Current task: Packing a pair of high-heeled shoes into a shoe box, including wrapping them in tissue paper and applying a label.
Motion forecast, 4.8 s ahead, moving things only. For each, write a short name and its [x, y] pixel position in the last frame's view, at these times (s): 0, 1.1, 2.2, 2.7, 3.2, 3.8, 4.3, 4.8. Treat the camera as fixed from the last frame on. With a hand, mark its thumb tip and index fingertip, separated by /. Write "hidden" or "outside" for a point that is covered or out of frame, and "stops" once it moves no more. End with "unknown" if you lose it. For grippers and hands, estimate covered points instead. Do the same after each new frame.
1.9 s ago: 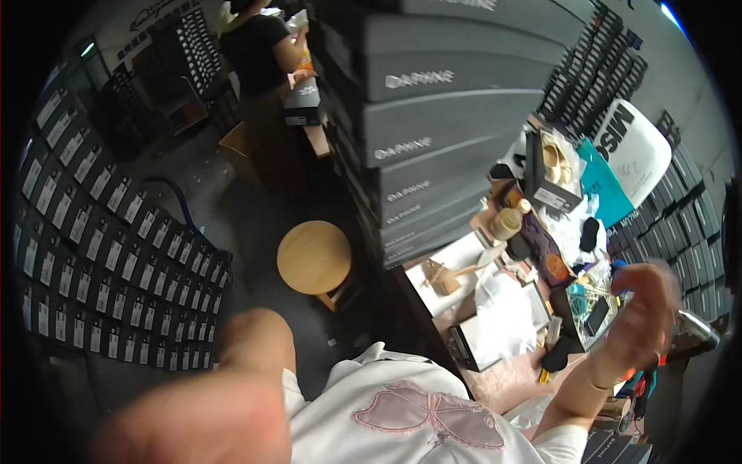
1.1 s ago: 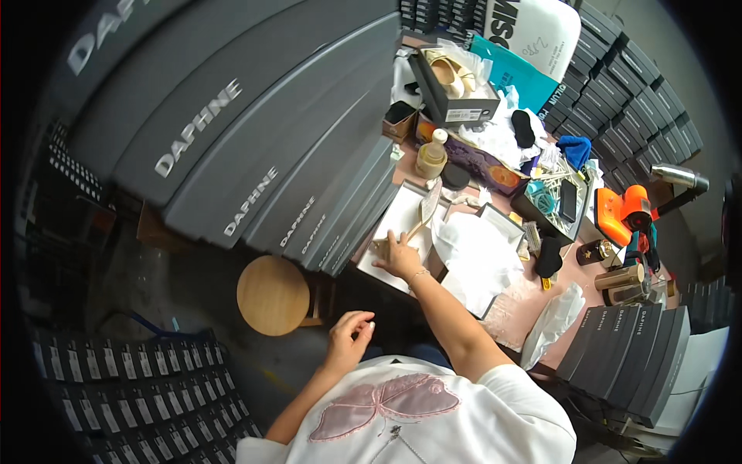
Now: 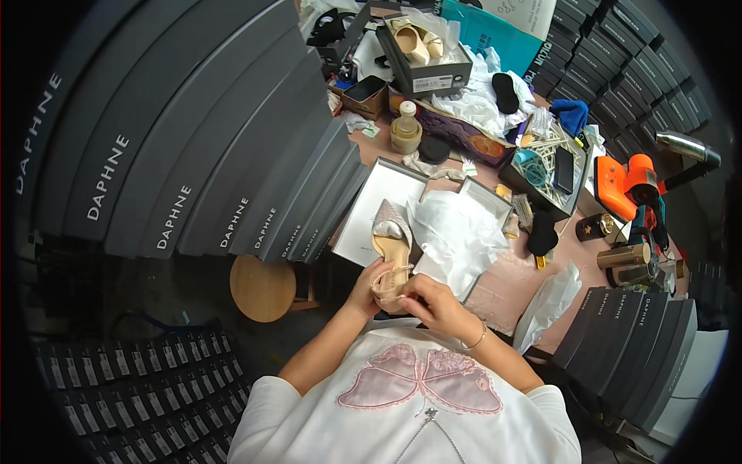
beige high-heeled shoe with glitter toe: [392, 253] [412, 307] [502, 335] [523, 321] [500, 291] [501, 282] stops
white shoe bag with printed lettering: [456, 235] [456, 235] [456, 235] [456, 235] [458, 228] [468, 255] [455, 292] [472, 365]
left hand: [386, 259]/[399, 259] [421, 350]/[402, 308] [421, 269]/[423, 255] [468, 261]/[463, 236] [466, 240]/[465, 238] [421, 206]/[430, 212] [422, 269]/[446, 282] [440, 327]/[440, 330]
right hand: [402, 299]/[407, 291] [416, 342]/[422, 321] [503, 367]/[498, 334] [523, 360]/[520, 323] [495, 330]/[508, 298] [481, 278]/[485, 269] [426, 350]/[446, 331] [491, 376]/[484, 372]

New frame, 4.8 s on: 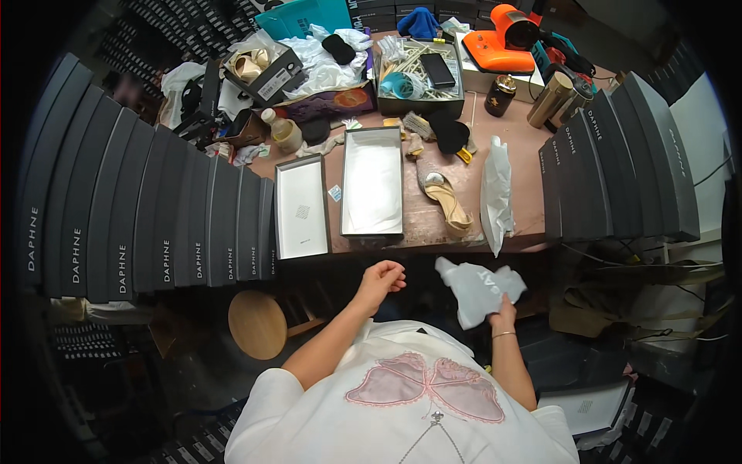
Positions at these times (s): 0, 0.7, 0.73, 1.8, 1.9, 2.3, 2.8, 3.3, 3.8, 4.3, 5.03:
beige high-heeled shoe with glitter toe: [445, 200] [445, 200] [445, 200] [445, 200] [445, 200] [445, 200] [445, 200] [444, 194] [427, 208] [375, 267] [355, 273]
plain white shoe bag: hidden hidden hidden [293, 178] [303, 194] [316, 197] [321, 191] [333, 192] [303, 177] [275, 220] [250, 234]
left hand: [399, 267]/[403, 270] [330, 231]/[332, 229] [327, 232]/[329, 229] [284, 218]/[287, 212] [278, 217]/[296, 211] [309, 256]/[305, 230] [311, 262]/[322, 242] [324, 261]/[322, 236] [309, 199]/[304, 194] [298, 212]/[296, 205] [310, 221]/[313, 212]
right hand: [504, 290]/[497, 291] [351, 83]/[348, 65] [349, 80]/[343, 64] [369, 196]/[362, 191] [381, 211]/[372, 209] [389, 214]/[382, 210] [445, 199]/[453, 179] [450, 229]/[453, 200] [447, 221]/[423, 202] [370, 255]/[356, 235] [357, 271]/[347, 241]

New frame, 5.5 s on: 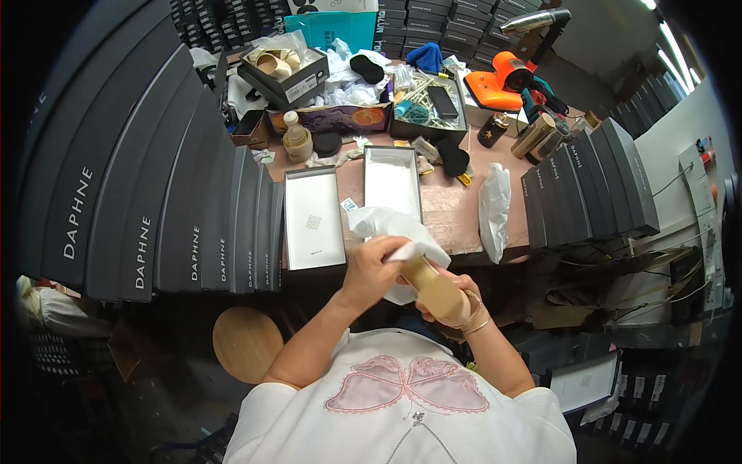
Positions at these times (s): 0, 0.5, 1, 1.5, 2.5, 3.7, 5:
plain white shoe bag: [397, 234] [432, 251] [458, 230] [467, 194] stops
high-heeled shoe in a white bag: [494, 211] [494, 211] [494, 211] [494, 211] [494, 211] [494, 211] [474, 210]
white ribbed wrapping sheet: [392, 186] [392, 186] [385, 199] [397, 181] [398, 183] [389, 206] [397, 195]
left hand: [398, 261]/[408, 242] [431, 314]/[449, 303] [392, 232]/[390, 216] [371, 206]/[366, 201] [382, 231]/[385, 203] [305, 218]/[307, 222] [479, 185]/[477, 167]
right hand: [455, 273]/[413, 259] [442, 257]/[438, 239] [457, 235]/[461, 222] [447, 216]/[452, 185] [457, 196]/[450, 183] [389, 245]/[382, 219] [497, 205]/[503, 200]

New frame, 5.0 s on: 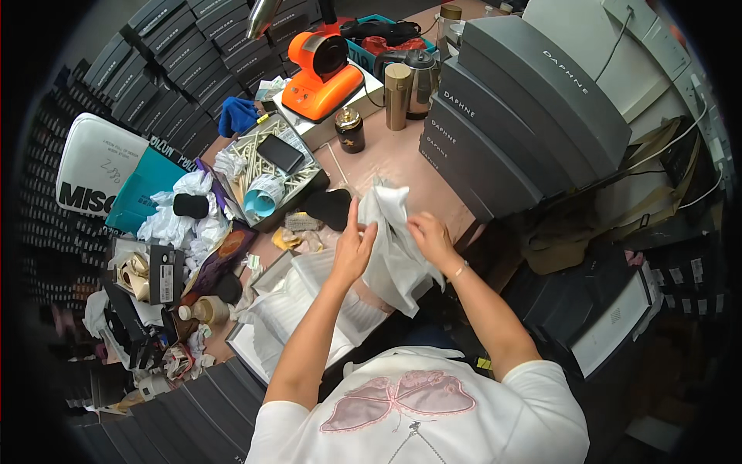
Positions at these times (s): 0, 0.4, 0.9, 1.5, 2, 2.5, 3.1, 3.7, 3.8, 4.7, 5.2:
high-heeled shoe in a white bag: [397, 230] [416, 230] [412, 269] [420, 267] [393, 268] [392, 282] [360, 275] [353, 270] [339, 285] [328, 323] [326, 332]
white ribbed wrapping sheet: [311, 307] [311, 307] [311, 307] [311, 307] [311, 307] [311, 307] [315, 310] [315, 308] [312, 314] [315, 305] [330, 297]
left hand: [372, 236]/[357, 213] [411, 254]/[415, 243] [420, 314]/[429, 300] [434, 327]/[445, 303] [363, 292]/[380, 285] [389, 336]/[365, 299] [332, 347]/[323, 339] [314, 340]/[313, 332] [305, 340]/[301, 332] [307, 336]/[305, 326] [341, 324]/[328, 305]
right hand: [409, 230]/[413, 217] [428, 237]/[433, 216] [433, 275]/[424, 258] [460, 247]/[455, 244] [392, 269]/[383, 266] [404, 272]/[390, 270] [375, 268]/[352, 269] [362, 261]/[340, 246] [357, 271]/[323, 248] [334, 328]/[327, 316] [429, 277]/[431, 263]

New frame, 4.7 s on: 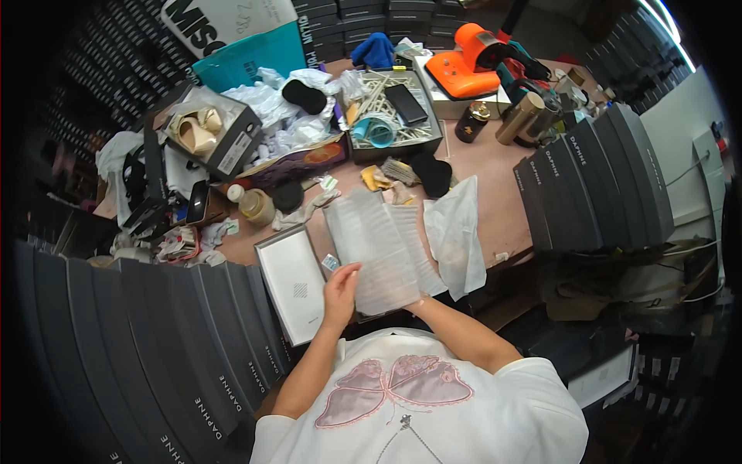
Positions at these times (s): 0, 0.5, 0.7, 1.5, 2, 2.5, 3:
plain white shoe bag: [456, 238] [452, 237] [459, 238] [364, 258] [366, 234] [367, 240] [373, 259]
high-heeled shoe in a white bag: [398, 270] [372, 282] [372, 282] hidden hidden hidden hidden
white ribbed wrapping sheet: [380, 249] [382, 252] [387, 250] [415, 250] [415, 250] [407, 254] [400, 265]
left hand: [358, 276]/[359, 266] [381, 282]/[378, 258] [394, 268]/[395, 254] [379, 285]/[379, 268] [388, 247]/[362, 232] [390, 269]/[360, 251] [366, 277]/[346, 259]
right hand: [379, 281]/[376, 268] [478, 274]/[484, 263] [496, 255]/[494, 246] [418, 325]/[404, 321] [382, 280]/[388, 250] [420, 271]/[425, 267] [430, 262]/[427, 242]

